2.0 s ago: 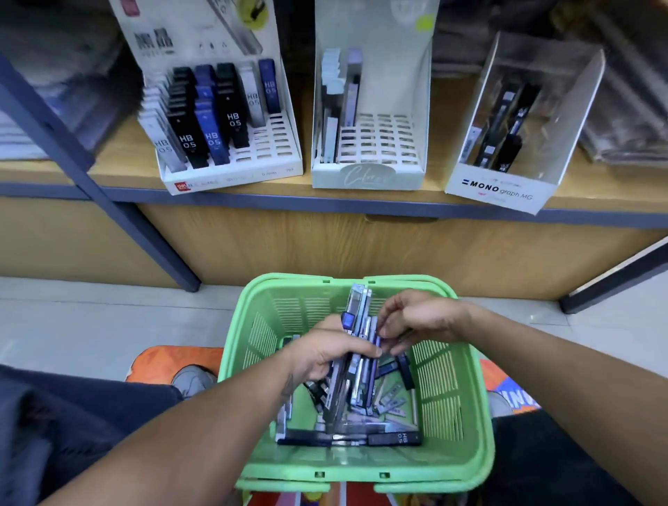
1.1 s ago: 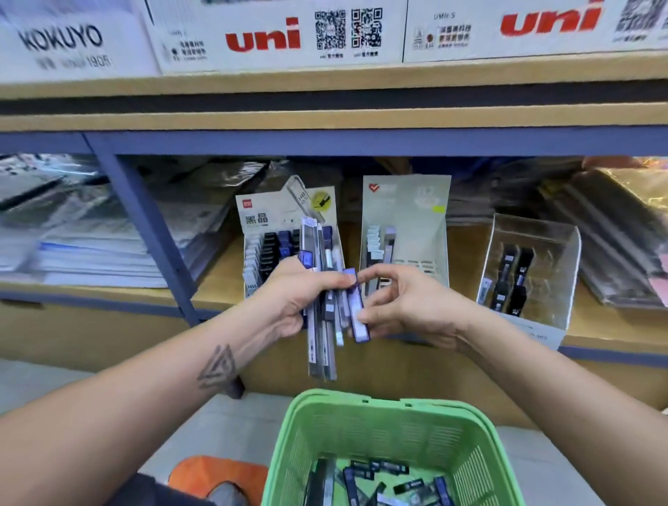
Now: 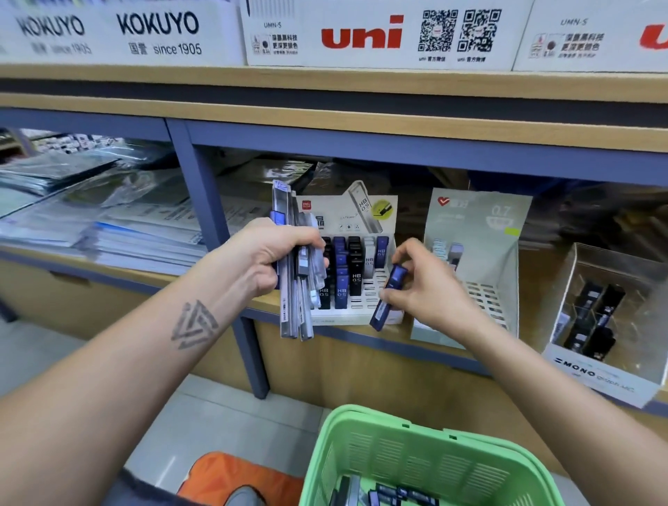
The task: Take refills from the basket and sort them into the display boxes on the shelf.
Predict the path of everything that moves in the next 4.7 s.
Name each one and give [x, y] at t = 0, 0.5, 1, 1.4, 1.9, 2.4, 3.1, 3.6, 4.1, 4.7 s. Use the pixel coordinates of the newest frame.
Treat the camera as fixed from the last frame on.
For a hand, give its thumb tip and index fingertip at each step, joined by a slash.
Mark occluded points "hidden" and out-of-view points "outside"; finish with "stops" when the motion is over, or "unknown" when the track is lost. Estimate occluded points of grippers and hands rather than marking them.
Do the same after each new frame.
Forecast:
bundle of lead refill cases: [296, 263] [328, 257] [338, 256] [337, 256] [339, 253] [370, 277] [393, 270] [368, 253] [315, 253] [324, 258]
dark blue HB refill case: [388, 297] [380, 249] stops
pale grey HB refill case: hidden hidden hidden hidden hidden [397, 267] [486, 266] [438, 270] [379, 259] [371, 264]
left hand: [323, 252]/[319, 243] [355, 247]/[348, 239] [361, 245]/[355, 240] [362, 247]/[356, 242] [369, 242]/[363, 237] [409, 273]/[409, 261] [425, 265]/[422, 257] [394, 247]/[395, 247] [342, 246]/[343, 245] [348, 250]/[353, 251]
right hand: [383, 290]/[389, 262] [394, 241]/[391, 234] [388, 239]/[383, 229] [388, 233]/[378, 230] [386, 228]/[377, 224] [402, 247]/[407, 242] [500, 242]/[502, 234] [452, 245]/[453, 238] [382, 244]/[382, 239] [385, 249]/[374, 245]

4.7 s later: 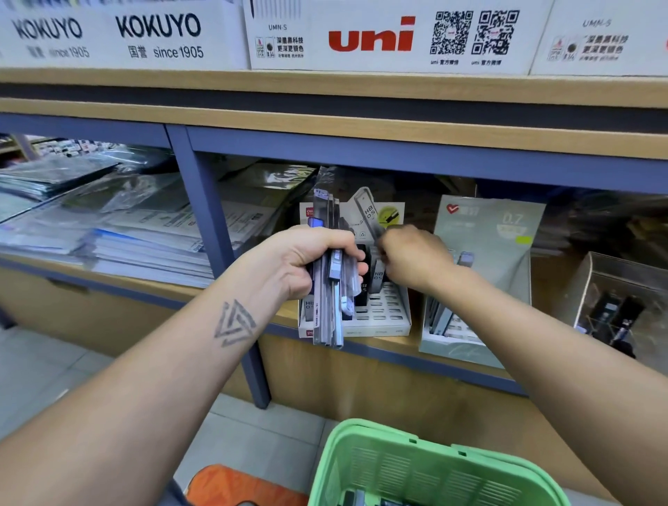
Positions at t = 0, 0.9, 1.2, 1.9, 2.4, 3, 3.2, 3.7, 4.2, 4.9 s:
pale grey HB refill case: hidden [367, 274] [378, 269] [398, 266] [388, 277] [378, 280] stops
left hand: [356, 261]/[360, 262] [356, 266]/[353, 251] [359, 264]/[361, 257] [353, 266]/[353, 254] [352, 267]/[347, 255] [351, 266]/[348, 255] [350, 264]/[349, 254] [352, 264]/[349, 253] [362, 261]/[360, 251] [366, 257]/[363, 251]
right hand: [392, 258]/[380, 254] [380, 299]/[375, 259] [377, 289]/[370, 254] [387, 234]/[401, 249] [386, 259]/[387, 254] [386, 263]/[377, 259] [390, 265]/[379, 262] [393, 269]/[380, 259] [355, 289]/[370, 277] [441, 242]/[433, 235]

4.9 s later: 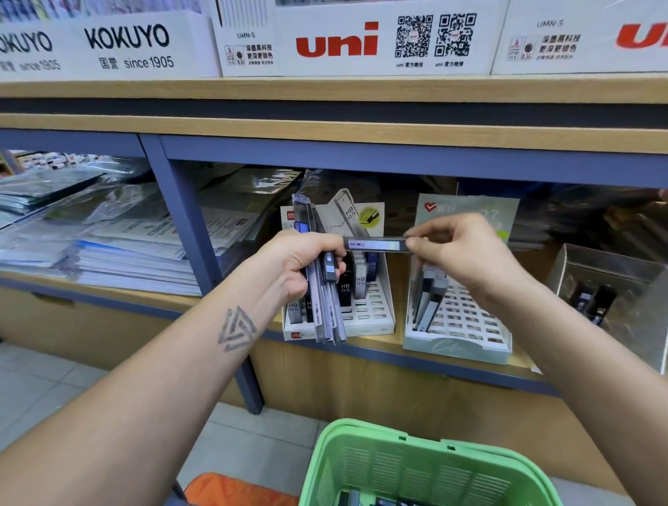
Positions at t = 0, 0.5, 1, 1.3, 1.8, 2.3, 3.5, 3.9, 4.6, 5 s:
bundle of lead refill cases: [318, 271] [367, 274] [397, 281] [398, 275] [388, 275] [384, 275] [374, 277] [363, 274] [395, 268] [404, 268]
slim purple-capped refill case: [377, 245] [495, 280] [492, 274] [469, 267] [461, 274] [456, 275] hidden hidden hidden [478, 271]
slim white-capped refill case: hidden hidden hidden hidden hidden hidden [451, 316] [480, 300] [562, 292] [544, 259]
left hand: [345, 258]/[340, 252] [391, 268]/[388, 260] [422, 274]/[421, 266] [422, 269]/[423, 263] [414, 268]/[407, 258] [410, 266]/[400, 255] [404, 262]/[395, 256] [405, 243]/[391, 252] [429, 256]/[425, 254] [435, 263]/[442, 261]
right hand: [416, 240]/[409, 234] [490, 241]/[493, 240] [487, 236]/[487, 235] [467, 242]/[463, 236] [450, 253]/[448, 243] [459, 253]/[446, 245] [407, 316]/[405, 287] [436, 306]/[417, 283] [468, 270]/[465, 241] [492, 236]/[492, 229]

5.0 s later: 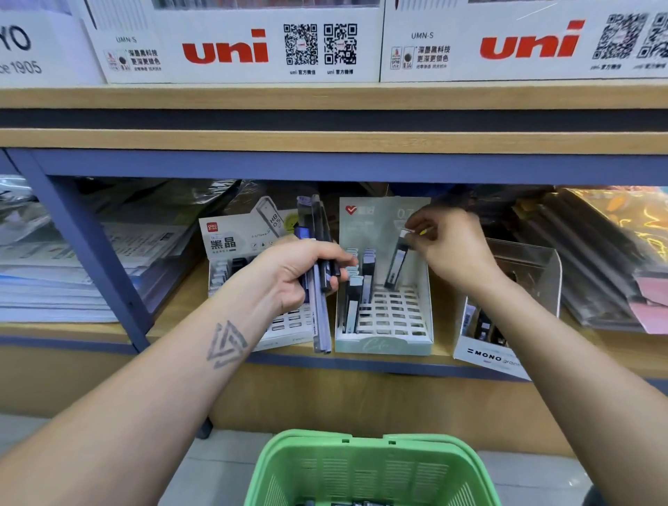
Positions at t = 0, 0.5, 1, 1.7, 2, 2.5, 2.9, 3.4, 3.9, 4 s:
bundle of lead refill cases: [317, 273] [318, 274] [317, 275] [289, 268] [273, 252] [307, 245] [326, 244] [300, 242] stops
slim white-capped refill case: [398, 260] [381, 268] [374, 272] stops
slim pink-labelled refill case: hidden hidden hidden [314, 303] [334, 308] [367, 255] [370, 291] [401, 269] [384, 280] [382, 280]
slim light-blue-capped refill case: hidden hidden hidden hidden [323, 315] [349, 258] [353, 285] [334, 270] stops
left hand: [349, 265]/[350, 264] [348, 262]/[346, 260] [348, 259]/[341, 258] [307, 249]/[302, 247] [298, 249]/[293, 242] [354, 242]/[340, 237] [371, 272]/[366, 259] [342, 257]/[336, 253] stops
right hand: [404, 234]/[405, 228] [391, 247]/[387, 243] [399, 260]/[383, 243] [325, 334]/[334, 325] [360, 325]/[367, 325] [366, 279]/[354, 282] [366, 238]/[373, 241] [410, 234]/[413, 228] [388, 258]/[389, 257] [387, 257]/[384, 257]

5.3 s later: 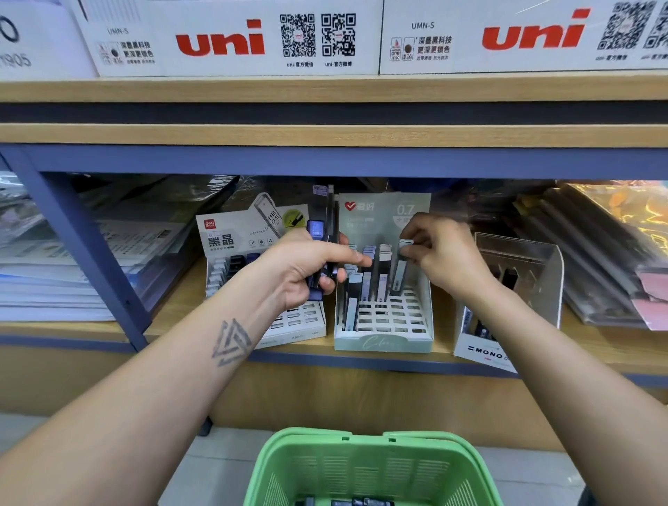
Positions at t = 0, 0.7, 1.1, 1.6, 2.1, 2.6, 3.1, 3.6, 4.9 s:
bundle of lead refill cases: [322, 245] [313, 242] [294, 242] [288, 249] [287, 268] [280, 262] [314, 246] [318, 251] [327, 257]
slim light-blue-capped refill case: [400, 268] [382, 281] [382, 281] [382, 281] [382, 281] [382, 281] [382, 281] hidden hidden
slim pale-capped refill case: hidden hidden hidden hidden [302, 262] [316, 265] [357, 244] [393, 275] [383, 286]
slim translucent refill case: hidden hidden hidden hidden hidden [302, 234] [336, 212] [330, 224] [345, 234]
left hand: [362, 264]/[344, 245] [350, 261]/[335, 243] [331, 259]/[320, 244] [326, 248]/[317, 252] [325, 277]/[319, 277] [319, 262]/[322, 269] [355, 244]/[354, 258] [351, 249]/[344, 254] [367, 266]/[356, 269]
right hand: [402, 247]/[402, 239] [406, 242]/[391, 229] [354, 274]/[346, 268] [341, 265]/[333, 263] [313, 240]/[316, 235] [334, 243]/[335, 222] [393, 212]/[386, 203] [402, 242]/[395, 229] [400, 261]/[382, 253]

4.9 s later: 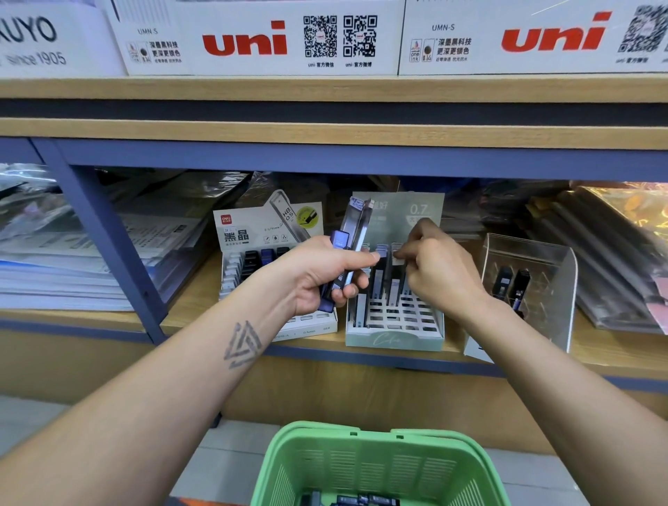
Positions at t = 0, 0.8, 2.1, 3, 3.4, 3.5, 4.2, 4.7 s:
bundle of lead refill cases: [342, 254] [350, 265] [360, 276] [365, 271] [371, 260] [389, 258] [481, 265] [456, 273]
slim pale-capped refill case: [396, 284] [412, 278] hidden hidden hidden hidden hidden hidden
slim translucent refill case: [360, 232] [386, 265] [398, 288] [402, 297] [405, 302] [405, 302] hidden hidden
short black MONO refill case: hidden hidden hidden [378, 284] [424, 276] [441, 280] [527, 298] [558, 288]
left hand: [381, 263]/[370, 266] [388, 272]/[384, 282] [382, 293]/[391, 290] [384, 274]/[398, 285] [406, 286]/[404, 277] [418, 292]/[416, 281] [526, 280]/[510, 290] [477, 269]/[471, 273]
right hand: [413, 259]/[395, 252] [420, 233]/[419, 229] [409, 264]/[398, 262] [402, 276]/[400, 256] [445, 289]/[447, 274] [455, 293]/[461, 277] [522, 307]/[519, 301] [562, 277]/[568, 273]

